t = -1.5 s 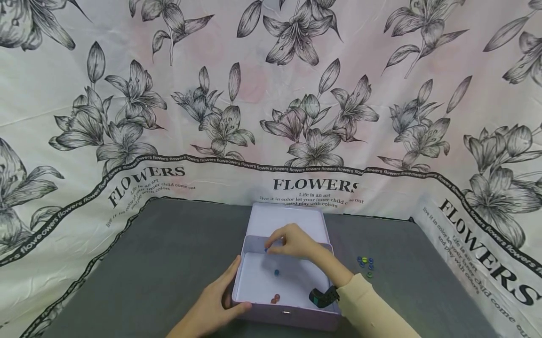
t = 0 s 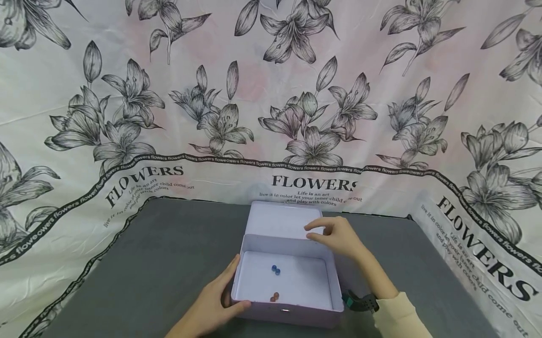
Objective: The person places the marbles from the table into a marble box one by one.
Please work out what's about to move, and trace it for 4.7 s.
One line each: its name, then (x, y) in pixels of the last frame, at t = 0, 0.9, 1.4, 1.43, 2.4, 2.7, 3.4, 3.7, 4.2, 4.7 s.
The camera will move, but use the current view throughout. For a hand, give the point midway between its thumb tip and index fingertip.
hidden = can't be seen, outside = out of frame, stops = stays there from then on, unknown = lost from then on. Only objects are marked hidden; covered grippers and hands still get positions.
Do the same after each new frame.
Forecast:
green glass marble: (368, 273) (368, 273) (367, 275) (367, 275) (358, 261) (345, 242) (302, 222) (287, 223) (274, 238) (269, 250)
right hand: (310, 232) (371, 258) (371, 271) (371, 271) (362, 258) (350, 240) (309, 220) (296, 220) (281, 236) (277, 247)

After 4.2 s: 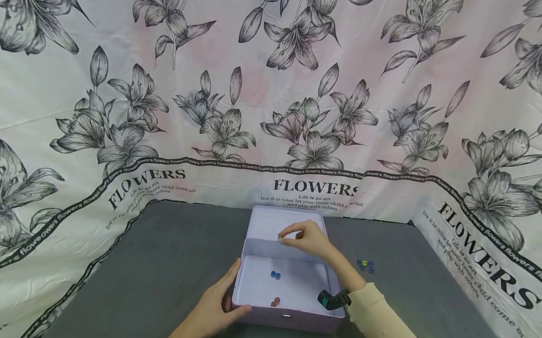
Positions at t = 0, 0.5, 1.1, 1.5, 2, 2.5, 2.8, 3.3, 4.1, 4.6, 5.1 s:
green glass marble: (279, 238) (276, 250) (276, 267) (276, 295) stops
blue glass marble: (371, 270) (371, 270) (371, 270) (371, 270) (371, 270) (371, 270) (370, 271) (369, 273) (371, 269) (368, 266) (353, 246)
right hand: (284, 239) (279, 251) (281, 265) (287, 250) (333, 229) (367, 249) (371, 265) (371, 272) (374, 267) (371, 264) (359, 245)

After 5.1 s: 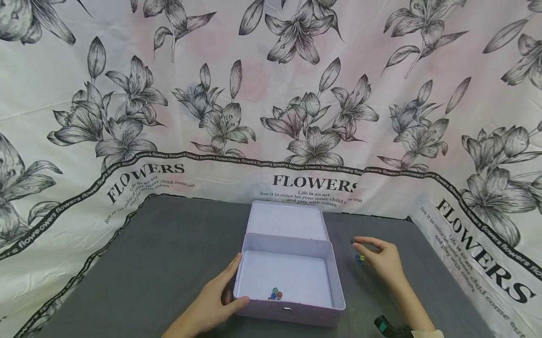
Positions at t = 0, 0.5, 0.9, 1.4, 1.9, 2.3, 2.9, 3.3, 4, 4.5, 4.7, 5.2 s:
blue glass marble: (352, 241) (326, 228) (313, 221) (290, 224) (273, 248) (273, 264) (278, 268) stops
right hand: (357, 241) (330, 228) (318, 221) (295, 224) (277, 248) (279, 263) (287, 249) (319, 233) (358, 257) (362, 265) (364, 263) (365, 260)

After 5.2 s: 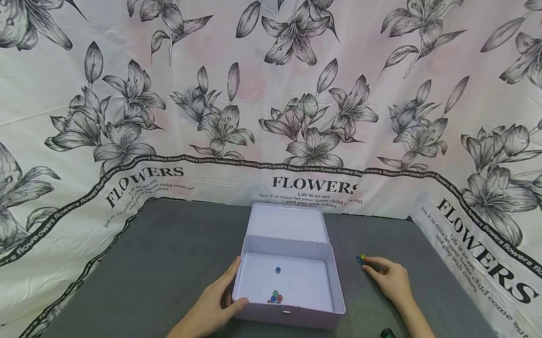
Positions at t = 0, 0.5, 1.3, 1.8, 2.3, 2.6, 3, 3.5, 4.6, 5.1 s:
blue glass marble: (362, 264) (359, 263) (357, 252) (341, 223) (305, 214) (283, 224) (267, 244) (268, 267) (268, 282) (268, 282)
right hand: (366, 261) (363, 262) (361, 250) (343, 222) (312, 213) (291, 222) (275, 242) (275, 263) (318, 230) (361, 238)

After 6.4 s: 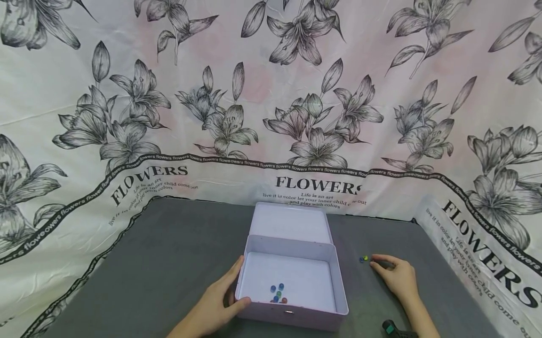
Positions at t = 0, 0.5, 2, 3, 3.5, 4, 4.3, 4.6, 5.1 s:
blue glass marble: (371, 260) (371, 260) (340, 219) (286, 231) (277, 253) (280, 266) (276, 291) stops
right hand: (374, 259) (374, 259) (344, 217) (290, 232) (281, 253) (285, 264) (286, 253) (304, 232) (355, 228)

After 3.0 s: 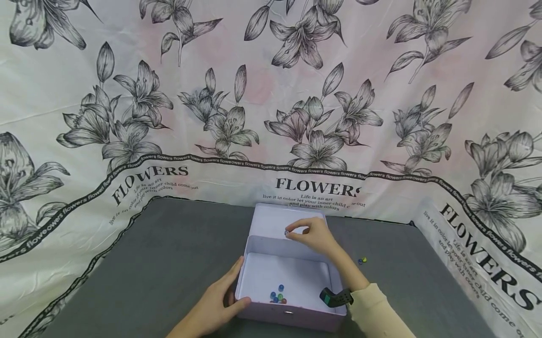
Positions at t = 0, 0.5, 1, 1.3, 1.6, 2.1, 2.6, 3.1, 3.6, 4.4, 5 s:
blue glass marble: (286, 232) (277, 253) (280, 267) (276, 291) stops
yellow-green glass marble: (364, 260) (364, 260) (364, 260) (364, 260) (364, 260) (364, 260) (364, 260) (363, 258) (362, 258) (362, 244) (350, 214)
right hand: (290, 233) (281, 253) (285, 265) (286, 254) (304, 233) (354, 230) (370, 247) (368, 255) (366, 256) (364, 242) (354, 213)

